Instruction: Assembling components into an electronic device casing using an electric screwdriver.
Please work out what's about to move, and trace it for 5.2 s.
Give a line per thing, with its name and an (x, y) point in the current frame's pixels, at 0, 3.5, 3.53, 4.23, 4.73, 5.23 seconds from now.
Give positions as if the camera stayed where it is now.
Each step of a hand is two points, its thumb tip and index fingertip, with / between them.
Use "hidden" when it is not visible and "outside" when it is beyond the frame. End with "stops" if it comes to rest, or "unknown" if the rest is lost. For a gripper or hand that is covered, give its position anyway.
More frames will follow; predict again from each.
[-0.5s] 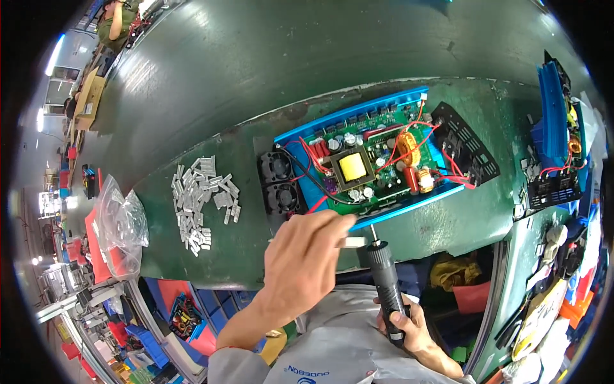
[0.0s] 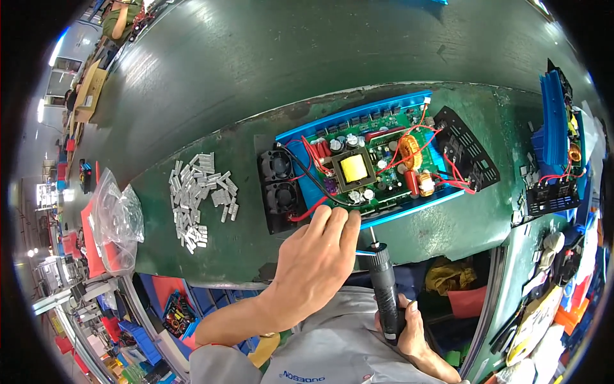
blue inverter casing with circuit board: (369, 163) (415, 172) (397, 171) (414, 189) (404, 189) (378, 186)
blue inverter casing with circuit board: hidden (530, 29) (512, 24) (583, 128) (590, 145) (590, 145)
black electric screwdriver: (385, 288) hidden hidden (517, 171) stops
metal tweezers: (365, 253) hidden hidden (341, 179) (349, 229) (312, 251)
left hand: (342, 239)/(352, 215) (365, 154)/(358, 166) (357, 157)/(351, 175) (326, 172)/(335, 158) (357, 226)/(334, 215) (312, 226)/(301, 223)
right hand: (412, 304)/(376, 301) (520, 42)/(514, 23) (529, 52)/(525, 35) (582, 163)/(589, 144) (475, 250)/(485, 237) (500, 214)/(505, 202)

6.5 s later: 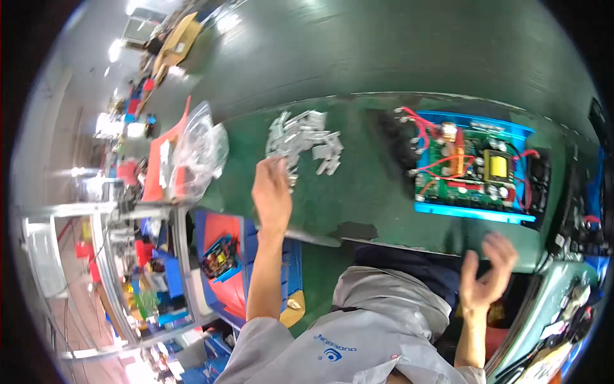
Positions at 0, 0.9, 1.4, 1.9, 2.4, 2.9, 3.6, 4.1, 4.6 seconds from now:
black electric screwdriver: (566, 206) (566, 206) (566, 206) (564, 215) (499, 279) (458, 268) (462, 282) (469, 290) (473, 291)
metal tweezers: (331, 196) (416, 216) (437, 219) (421, 167) (441, 161) (445, 162) (434, 165) (445, 207) (449, 218)
small metal clamp strip: hidden (471, 248) (477, 250) (478, 199) (484, 195) (484, 195) (490, 196) (494, 196) (495, 202)
left hand: (281, 166)/(280, 164) (440, 219)/(442, 224) (455, 232)/(454, 219) (452, 185)/(447, 175) (465, 182)/(464, 169) (468, 181)/(464, 167) (463, 185)/(460, 178) (471, 204)/(476, 195) (473, 210)/(481, 199)
right hand: (471, 253)/(481, 244) (473, 252)/(476, 243) (476, 254)/(476, 247) (552, 224)/(571, 220) (467, 308)/(485, 294) (439, 304)/(459, 281) (484, 283)/(436, 286) (489, 299)/(446, 299) (490, 297)/(446, 304)

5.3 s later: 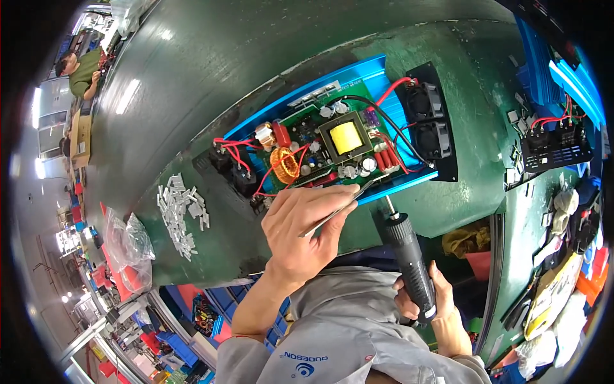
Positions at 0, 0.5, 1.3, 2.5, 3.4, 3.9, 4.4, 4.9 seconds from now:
black electric screwdriver: (411, 264) (405, 267) (411, 263) (392, 263) (358, 272) (361, 276) stops
metal tweezers: (332, 214) (283, 221) hidden (222, 240) stops
small metal clamp strip: hidden hidden hidden (181, 214) (288, 193) (301, 195) (315, 197) (320, 200)
left hand: (350, 203)/(344, 195) (324, 202)/(326, 192) (362, 211)/(361, 192) (183, 210)/(179, 206) (277, 197)/(274, 186) (291, 203)/(288, 197) (301, 203)/(293, 196) (294, 217)/(305, 205)
right hand: (436, 259)/(386, 287) (418, 291)/(390, 279) (440, 266)/(405, 266) (381, 295)/(394, 266) (373, 284)/(363, 262) (388, 270)/(348, 278) (395, 280)/(350, 289) (395, 279)/(349, 292)

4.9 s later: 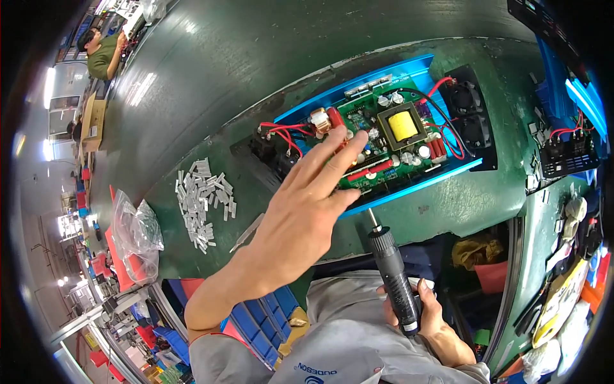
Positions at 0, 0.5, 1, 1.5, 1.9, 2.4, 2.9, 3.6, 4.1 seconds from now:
black electric screwdriver: (394, 278) (394, 276) (431, 261) (414, 268) (396, 264) (391, 259) (398, 270) (410, 272) (429, 269)
small metal clamp strip: hidden hidden hidden hidden (299, 154) (369, 175) hidden hidden hidden
left hand: (337, 209)/(350, 197) (344, 220)/(353, 198) (253, 209)/(246, 196) (206, 203)/(202, 200) (285, 165)/(287, 148) (351, 176)/(353, 168) (360, 180)/(363, 172) (366, 214)/(374, 190) (366, 213)/(368, 191)
right hand: (425, 278)/(374, 293) (418, 276)/(373, 287) (450, 277)/(423, 263) (434, 289)/(410, 276) (416, 285)/(402, 266) (414, 280)/(396, 262) (430, 267)/(381, 278) (439, 277)/(394, 283) (450, 278)/(417, 273)

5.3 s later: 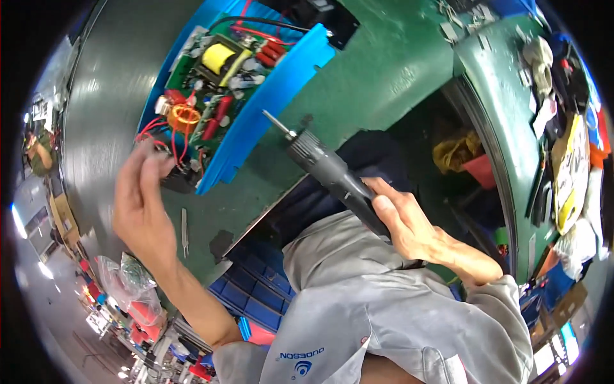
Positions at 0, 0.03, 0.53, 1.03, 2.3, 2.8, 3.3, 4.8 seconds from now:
blue inverter casing with circuit board: (225, 88) (225, 88) (225, 88) (225, 88) (225, 88) (198, 87) (59, 144) (59, 144)
black electric screwdriver: (338, 182) (335, 181) (327, 182) (332, 185) (366, 188) (379, 172) (424, 84) outside
small metal clamp strip: (159, 152) (172, 140) (236, 98) (248, 107) hidden hidden hidden hidden
left hand: (146, 165)/(145, 151) (157, 149)/(157, 135) (221, 109)/(220, 98) (229, 119)/(228, 108) (248, 145)/(250, 107) (263, 130)/(259, 97) (163, 25)/(148, 12) (218, 158)/(208, 158)
right hand: (373, 198)/(353, 186) (373, 197)/(351, 185) (368, 196)/(343, 187) (364, 211)/(351, 187) (396, 172)/(351, 209) (402, 160)/(354, 191) (420, 131)/(431, 96) unknown

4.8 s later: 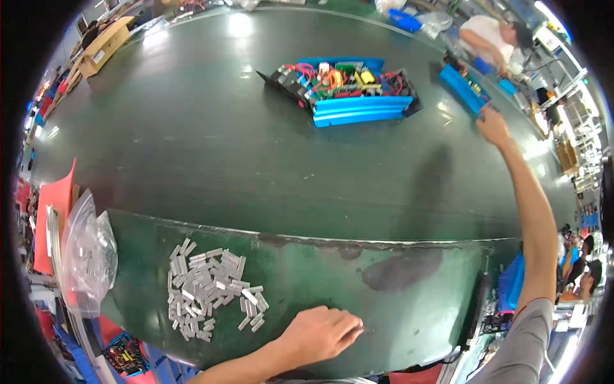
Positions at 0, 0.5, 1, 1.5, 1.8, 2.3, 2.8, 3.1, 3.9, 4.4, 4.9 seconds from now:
blue inverter casing with circuit board: (465, 84) (460, 85) (442, 165) (408, 332) (436, 310) (450, 310) (470, 357) (445, 378) (415, 346) (414, 323) (399, 337)
metal tweezers: hidden hidden (344, 349) (304, 307) (377, 289) (413, 231) (394, 318) (377, 363) (327, 375) (324, 377) outside
left hand: (356, 332)/(354, 328) (341, 354)/(353, 336) (351, 336)/(324, 342) (297, 289)/(307, 295) (374, 279)/(374, 271) (396, 240)/(429, 218) (393, 313)/(402, 293) (378, 357)/(369, 352) (339, 366)/(336, 356) (337, 363)/(331, 356) (326, 364)/(324, 361)
right hand: (477, 119)/(478, 113) (472, 101)/(479, 93) (450, 189)/(460, 179) (433, 326)/(436, 323) (463, 274)/(462, 270) (439, 348)/(442, 346) (432, 358)/(433, 354) (436, 344)/(443, 328) (404, 361)/(420, 353) (419, 336)/(431, 326) (429, 335)/(436, 329)

